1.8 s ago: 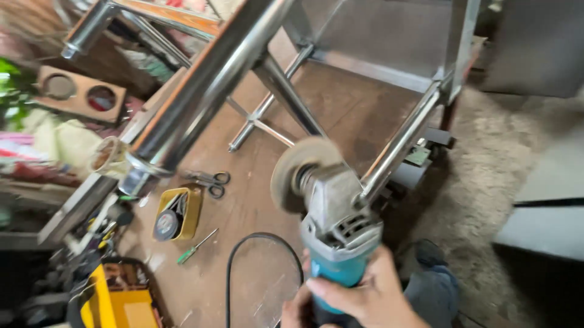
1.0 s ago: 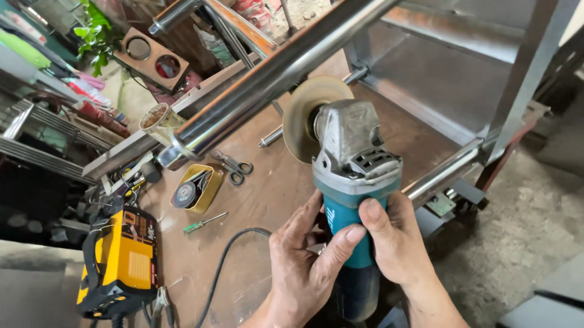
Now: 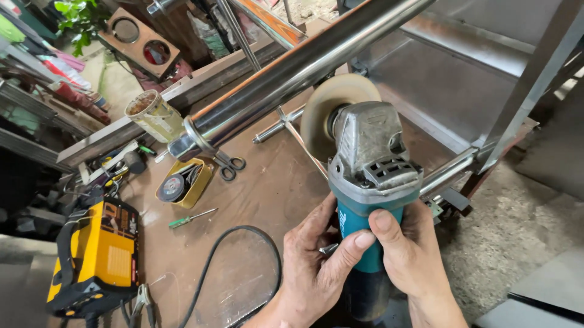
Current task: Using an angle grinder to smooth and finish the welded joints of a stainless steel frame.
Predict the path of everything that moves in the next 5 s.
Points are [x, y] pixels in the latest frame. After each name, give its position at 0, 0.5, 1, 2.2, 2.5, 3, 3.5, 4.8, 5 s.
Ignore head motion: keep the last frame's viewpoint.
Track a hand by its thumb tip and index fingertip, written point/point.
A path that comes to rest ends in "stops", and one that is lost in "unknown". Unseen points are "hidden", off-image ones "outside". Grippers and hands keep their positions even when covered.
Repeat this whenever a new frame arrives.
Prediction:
teal angle grinder: [371, 196] [366, 194] [360, 196] [355, 202] [359, 201] [381, 197] [432, 193] [441, 200] [442, 199]
left hand: [368, 233]/[350, 183] [353, 229]/[345, 183] [340, 231]/[340, 183] [326, 231]/[345, 192] [331, 229]/[347, 190] [375, 225]/[369, 184] [469, 225]/[426, 185] [497, 219]/[435, 190] [503, 218]/[437, 189]
right hand: [380, 215]/[364, 189] [368, 214]/[366, 186] [359, 219]/[362, 192] [333, 216]/[352, 202] [348, 219]/[363, 204] [398, 228]/[388, 198] [455, 227]/[415, 190] [468, 219]/[413, 191] [473, 221]/[416, 194]

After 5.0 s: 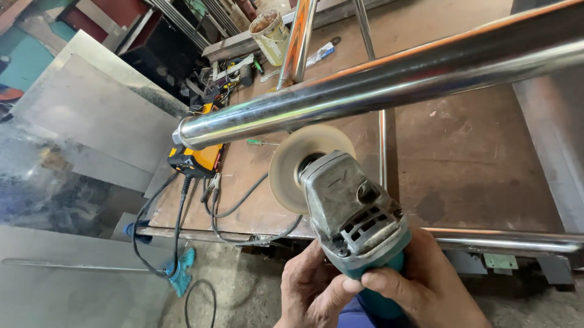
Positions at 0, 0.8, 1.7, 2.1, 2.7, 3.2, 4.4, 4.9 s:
teal angle grinder: [361, 240] [375, 231] [379, 216] [378, 223] [378, 228] [392, 232] [397, 228] [389, 218]
left hand: [357, 281]/[355, 230] [377, 269]/[369, 222] [383, 250]/[374, 204] [380, 263]/[371, 211] [372, 266]/[367, 216] [383, 274]/[379, 223] [392, 259]/[383, 218] [390, 247]/[380, 208]
right hand: [374, 270]/[372, 223] [388, 263]/[377, 217] [407, 233]/[407, 210] [407, 238]/[415, 217] [404, 244]/[415, 222] [421, 254]/[426, 231] [428, 244]/[432, 228] [418, 229]/[406, 219]

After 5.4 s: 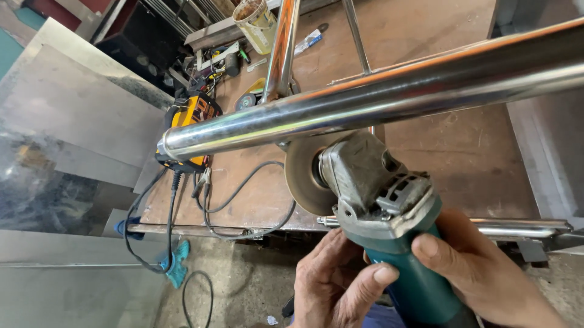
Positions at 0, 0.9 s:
teal angle grinder: [390, 223] [391, 246]
left hand: [391, 269]/[383, 220] [355, 298]/[352, 239]
right hand: [420, 240]/[420, 222] [436, 276]/[444, 243]

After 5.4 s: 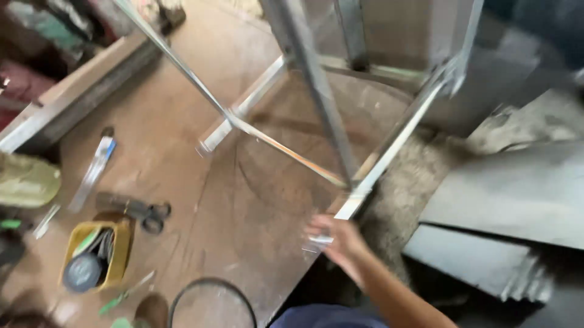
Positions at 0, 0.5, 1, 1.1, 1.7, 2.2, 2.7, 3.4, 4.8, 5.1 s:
teal angle grinder: hidden outside outside outside [227, 327] [292, 257] [288, 258] [286, 261] [289, 261] [292, 266]
stainless steel tube frame: [328, 109] [329, 149] [331, 213] stops
right hand: [324, 218]/[317, 221] [265, 268]/[262, 271] [301, 286]/[300, 286] [289, 292]/[288, 293] outside/[234, 326] [305, 250]/[310, 236] [274, 231]/[294, 237] [271, 239]/[294, 241] [274, 241]/[297, 242] [282, 243]/[300, 244]

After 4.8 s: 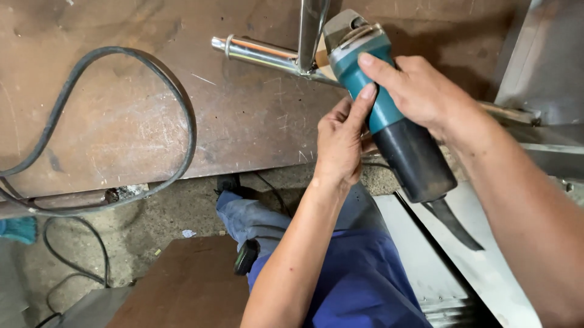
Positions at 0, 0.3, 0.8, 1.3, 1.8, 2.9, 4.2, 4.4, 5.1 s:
teal angle grinder: [383, 102] [384, 112] [388, 115] [392, 120] [386, 118] [381, 122] [376, 115] [372, 123] [370, 125]
left hand: [366, 89]/[378, 93] [369, 101]/[381, 106] [375, 108]/[384, 114] [380, 115]/[389, 120] [381, 117]/[389, 116] [365, 104]/[382, 118] [355, 92]/[373, 112] [354, 102]/[374, 116] [361, 110]/[377, 123]
right hand: [363, 61]/[371, 92] [371, 73]/[371, 98] [380, 78]/[370, 95] [387, 85]/[383, 106] [389, 88]/[390, 107] [375, 84]/[376, 100] [364, 73]/[377, 97] [365, 84]/[378, 106] [369, 91]/[367, 109]

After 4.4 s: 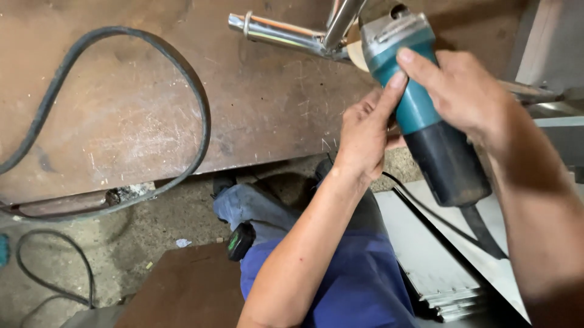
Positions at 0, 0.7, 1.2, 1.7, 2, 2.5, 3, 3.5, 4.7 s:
teal angle grinder: [420, 100] [418, 104] [419, 105] [414, 106] [398, 118] [411, 145] [413, 122] [399, 112] [402, 110]
left hand: [395, 79]/[410, 96] [400, 88]/[412, 103] [404, 91]/[415, 102] [404, 91]/[412, 105] [392, 114]/[393, 121] [404, 151]/[395, 143] [409, 118]/[404, 114] [390, 110]/[392, 112] [389, 114]/[394, 110]
right hand: [405, 58]/[409, 85] [410, 66]/[400, 88] [413, 72]/[402, 84] [413, 73]/[406, 88] [404, 100]/[398, 111] [431, 136]/[401, 129] [424, 114]/[411, 110] [406, 102]/[405, 99] [404, 102]/[406, 103]

